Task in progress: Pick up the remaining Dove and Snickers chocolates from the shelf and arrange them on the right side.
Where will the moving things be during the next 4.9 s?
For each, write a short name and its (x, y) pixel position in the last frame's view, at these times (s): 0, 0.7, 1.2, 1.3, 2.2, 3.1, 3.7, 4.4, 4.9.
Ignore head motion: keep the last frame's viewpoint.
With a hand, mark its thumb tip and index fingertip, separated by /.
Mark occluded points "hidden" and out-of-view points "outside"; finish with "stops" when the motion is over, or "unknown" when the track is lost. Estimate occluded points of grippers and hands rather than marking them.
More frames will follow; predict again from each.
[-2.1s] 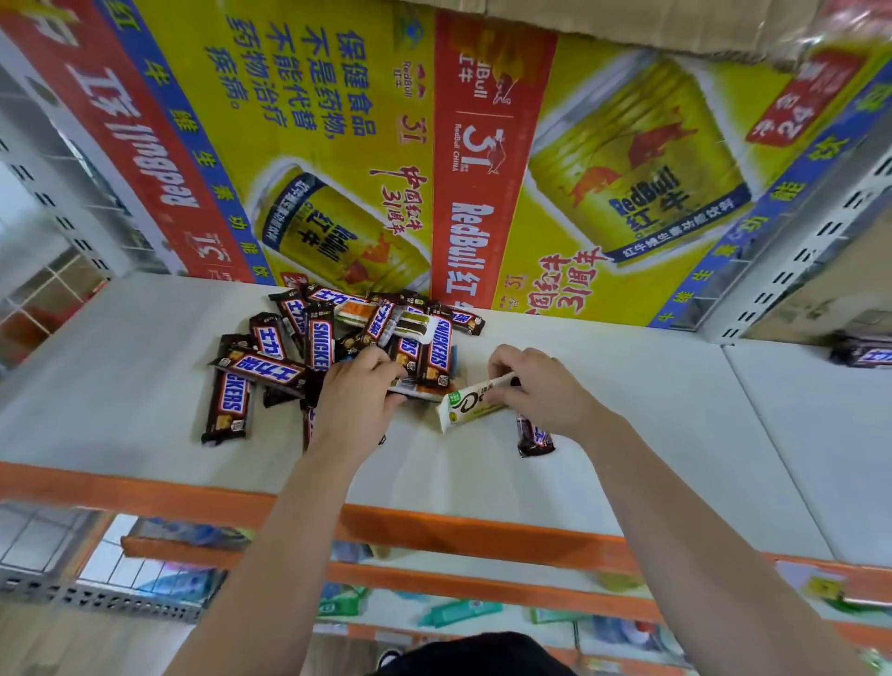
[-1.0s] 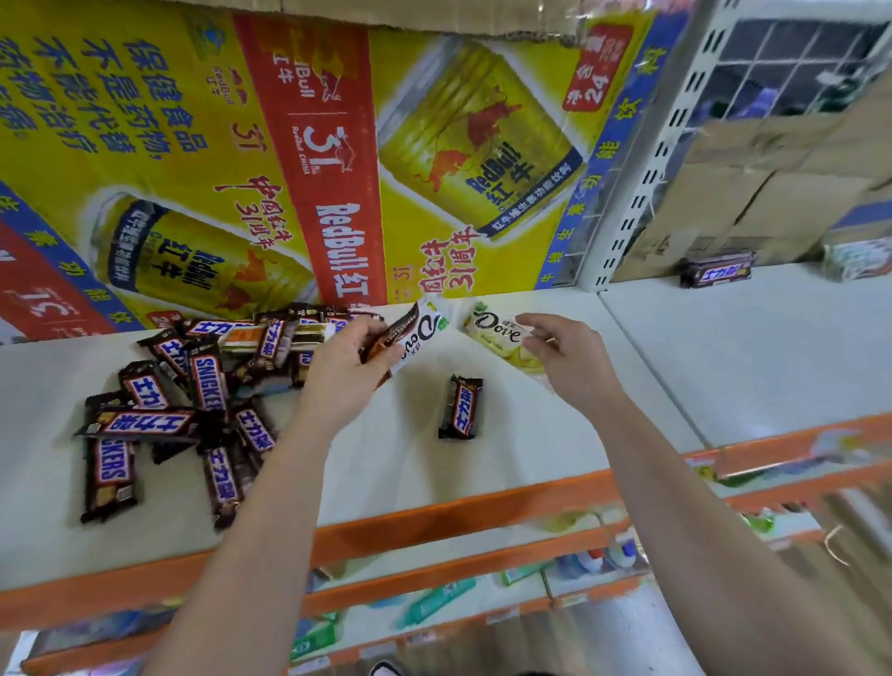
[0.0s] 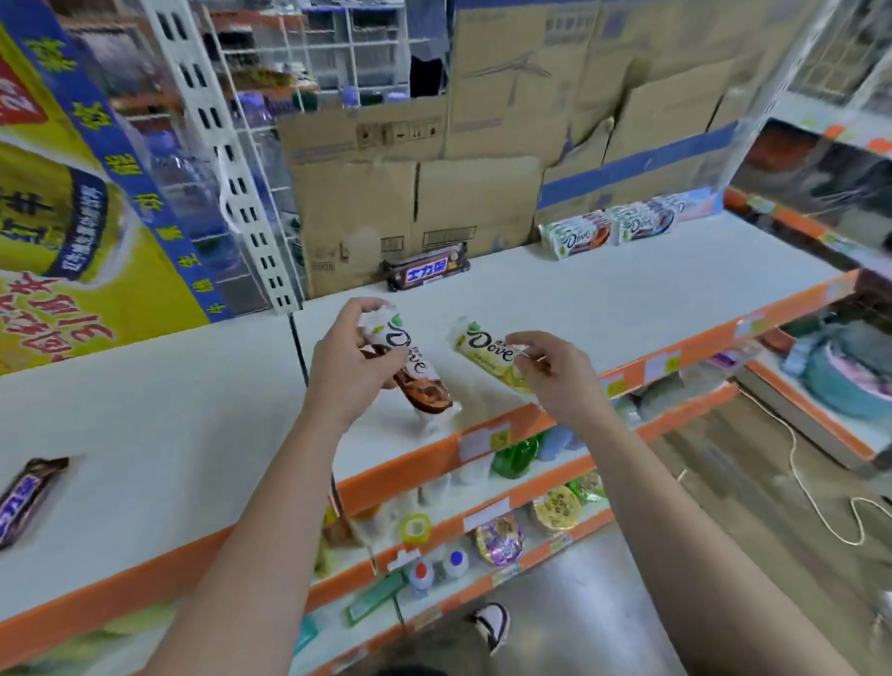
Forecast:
yellow Dove bar: (495, 357) (615, 274) (645, 257) (649, 257) (643, 255) (504, 226) (506, 246) stops
white and brown Dove bar: (410, 365) (530, 312) (558, 260) (563, 256) (569, 251) (579, 250) stops
left hand: (405, 346)/(391, 310) (539, 299)/(535, 286) (576, 248)/(570, 247) (580, 245)/(571, 241) (589, 238)/(576, 227) (495, 290)/(484, 295) (498, 292)/(486, 297) (500, 292)/(486, 296) (456, 308)/(447, 305)
right hand: (521, 354)/(505, 340) (630, 273)/(620, 263) (665, 256)/(653, 251) (669, 255)/(658, 249) (661, 248)/(649, 243) (527, 221)/(522, 217) (522, 232)/(514, 236) (542, 247)/(527, 243) (516, 273)/(502, 267)

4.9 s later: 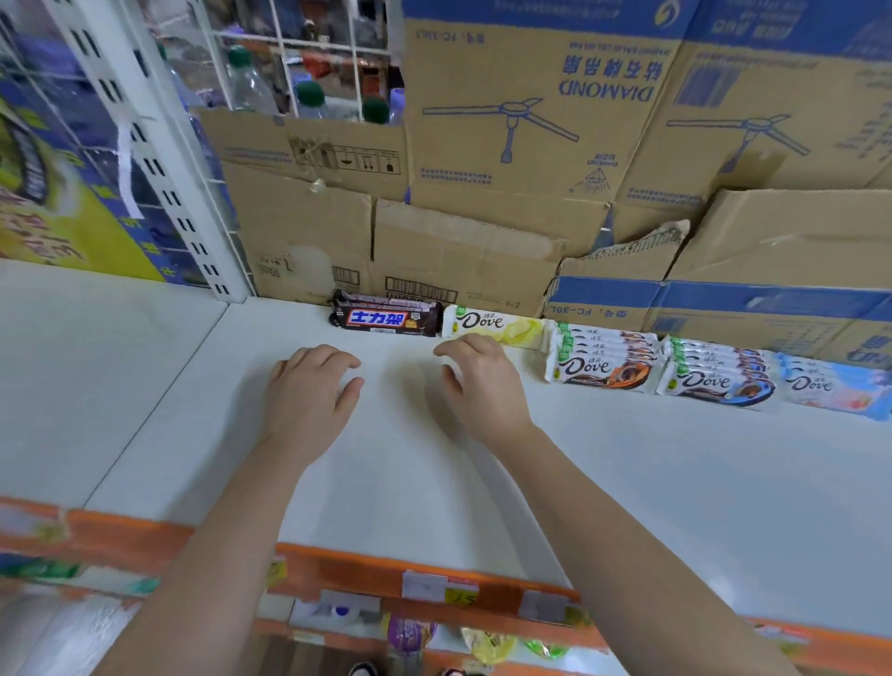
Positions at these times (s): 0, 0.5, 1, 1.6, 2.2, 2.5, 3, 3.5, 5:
left hand: (351, 380)/(352, 370) (42, 402)/(65, 391) outside outside outside outside outside outside outside
right hand: (452, 372)/(439, 356) (160, 389)/(147, 371) outside outside outside outside outside outside outside

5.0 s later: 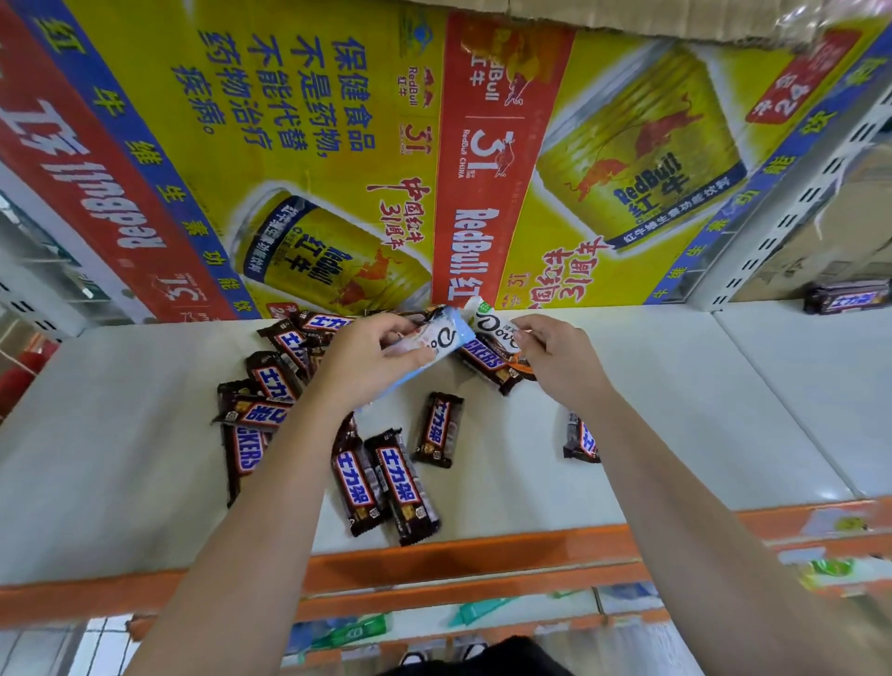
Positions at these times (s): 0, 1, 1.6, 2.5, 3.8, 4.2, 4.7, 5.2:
white and brown Dove bar: (502, 333) (887, 401) outside outside outside stops
light blue Dove bar: (422, 348) (806, 395) outside outside outside outside outside outside
left hand: (433, 347)/(423, 328) (782, 374)/(793, 353) outside outside outside outside outside outside
right hand: (520, 329)/(509, 327) outside/(887, 389) outside outside outside outside outside outside

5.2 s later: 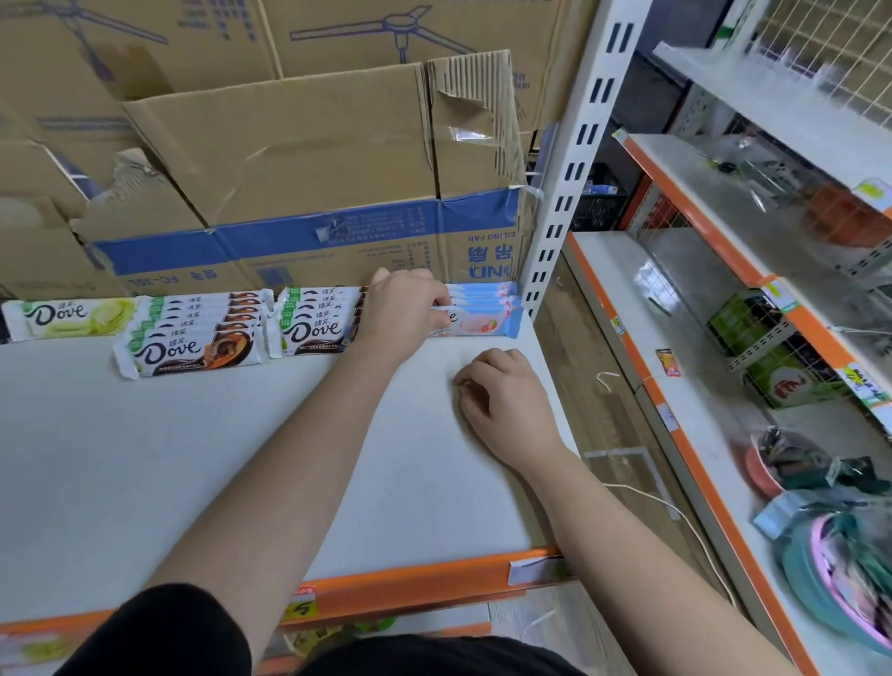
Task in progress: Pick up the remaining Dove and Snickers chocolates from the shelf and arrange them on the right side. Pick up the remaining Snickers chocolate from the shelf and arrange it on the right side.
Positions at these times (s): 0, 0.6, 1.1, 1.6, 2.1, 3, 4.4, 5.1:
left hand: (452, 315)/(447, 300) (375, 321)/(368, 318) outside outside outside outside outside outside
right hand: (469, 386)/(458, 386) (427, 374)/(417, 365) (43, 438)/(38, 417) outside outside outside outside outside

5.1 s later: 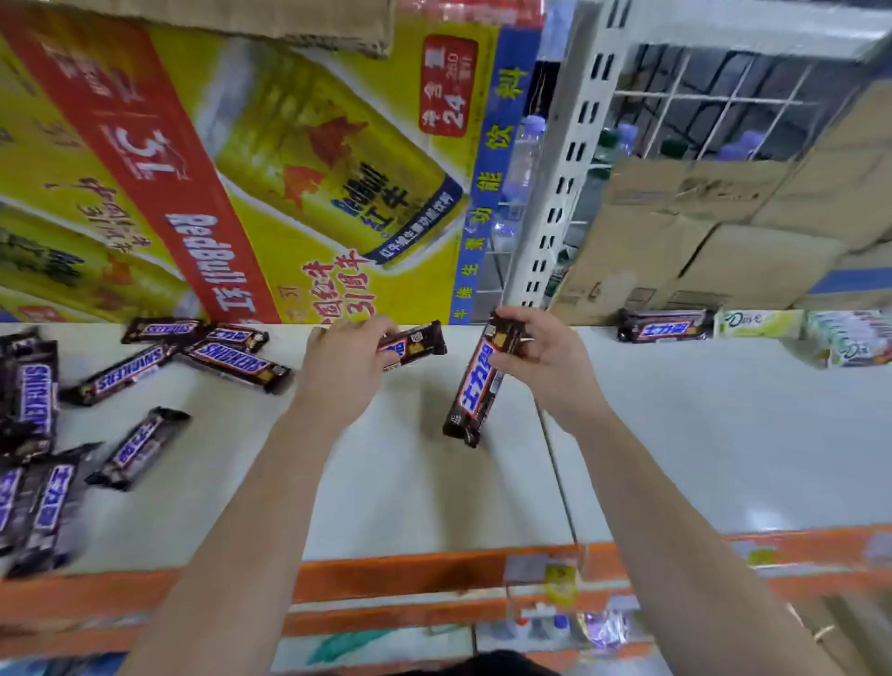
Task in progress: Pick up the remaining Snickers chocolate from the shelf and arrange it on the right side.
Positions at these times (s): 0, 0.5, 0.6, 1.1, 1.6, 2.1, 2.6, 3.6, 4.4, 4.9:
Snickers bar: (482, 379) (597, 378) (603, 381) (666, 352) (673, 334) (663, 336) (647, 334) (665, 329) (665, 329) hidden
Snickers bar: (399, 347) (485, 371) (496, 370) (573, 376) (603, 394) (596, 392) (595, 391) (642, 345) (647, 343) (651, 340)
left hand: (394, 344)/(394, 326) (491, 364)/(491, 353) (501, 364)/(502, 353) (591, 370)/(593, 361) (620, 386)/(627, 378) (613, 381)/(620, 375) (620, 381)/(615, 375) (657, 346)/(652, 330) (651, 333)/(644, 327) (543, 413)/(523, 414)
right hand: (493, 364)/(495, 317) (611, 382)/(621, 356) (625, 387)/(618, 358) (691, 354)/(682, 344) (699, 333)/(686, 319) (681, 336)/(673, 321) (660, 336)/(655, 321) (741, 377)/(730, 380) (737, 381)/(726, 380) (622, 379)/(605, 367)

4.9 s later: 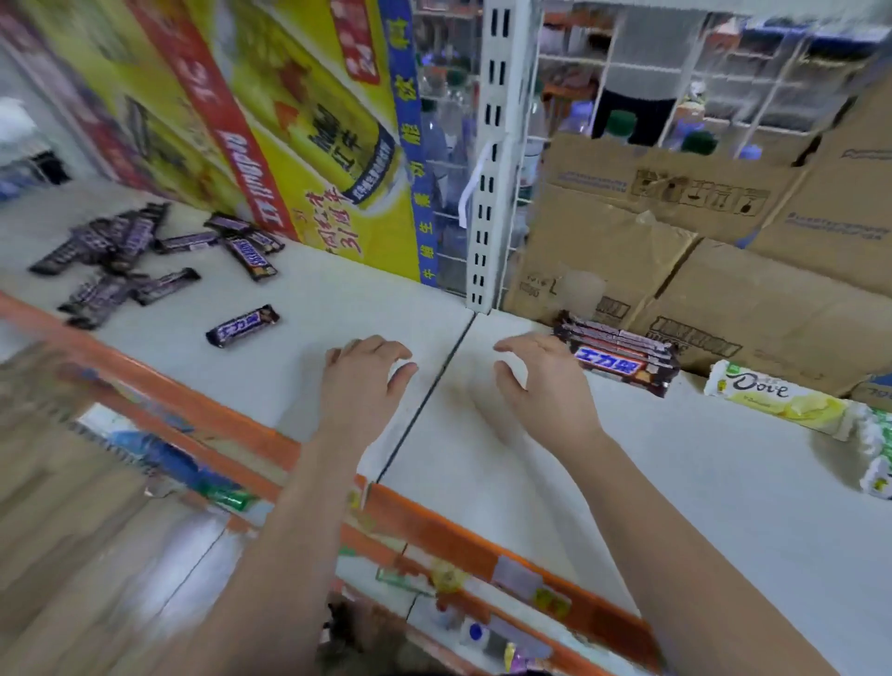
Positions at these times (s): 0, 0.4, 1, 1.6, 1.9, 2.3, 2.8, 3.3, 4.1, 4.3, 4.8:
Snickers bar: (249, 255) (249, 255) (239, 250) (260, 262) (262, 265) (267, 255) (238, 261) (216, 254) (310, 269) (365, 287) (546, 356)
Snickers bar: (188, 243) (188, 243) (188, 243) (196, 239) (203, 244) (202, 230) (204, 269) (194, 265) stops
Snickers bar: (135, 240) (135, 240) (135, 240) (135, 240) (135, 240) (135, 240) (135, 240) (140, 233) (238, 236) (276, 249) (423, 307)
left hand: (408, 364)/(404, 363) (228, 319)/(234, 317) (144, 277)/(152, 276) (183, 244)/(187, 230) (187, 248)/(191, 228) (197, 243)/(195, 219) (186, 267)/(183, 262) (152, 250)/(126, 245) (228, 233)/(242, 233) (274, 251)/(281, 252) (431, 311)/(423, 298)
right hand: (504, 366)/(497, 350) (302, 312)/(306, 304) (229, 269)/(252, 255) (264, 258)/(273, 251) (262, 268)/(268, 263) (270, 237)/(277, 242) (246, 247)/(249, 244) (223, 240)/(225, 236) (315, 273)/(328, 273) (371, 297)/(376, 286) (560, 371)/(563, 356)

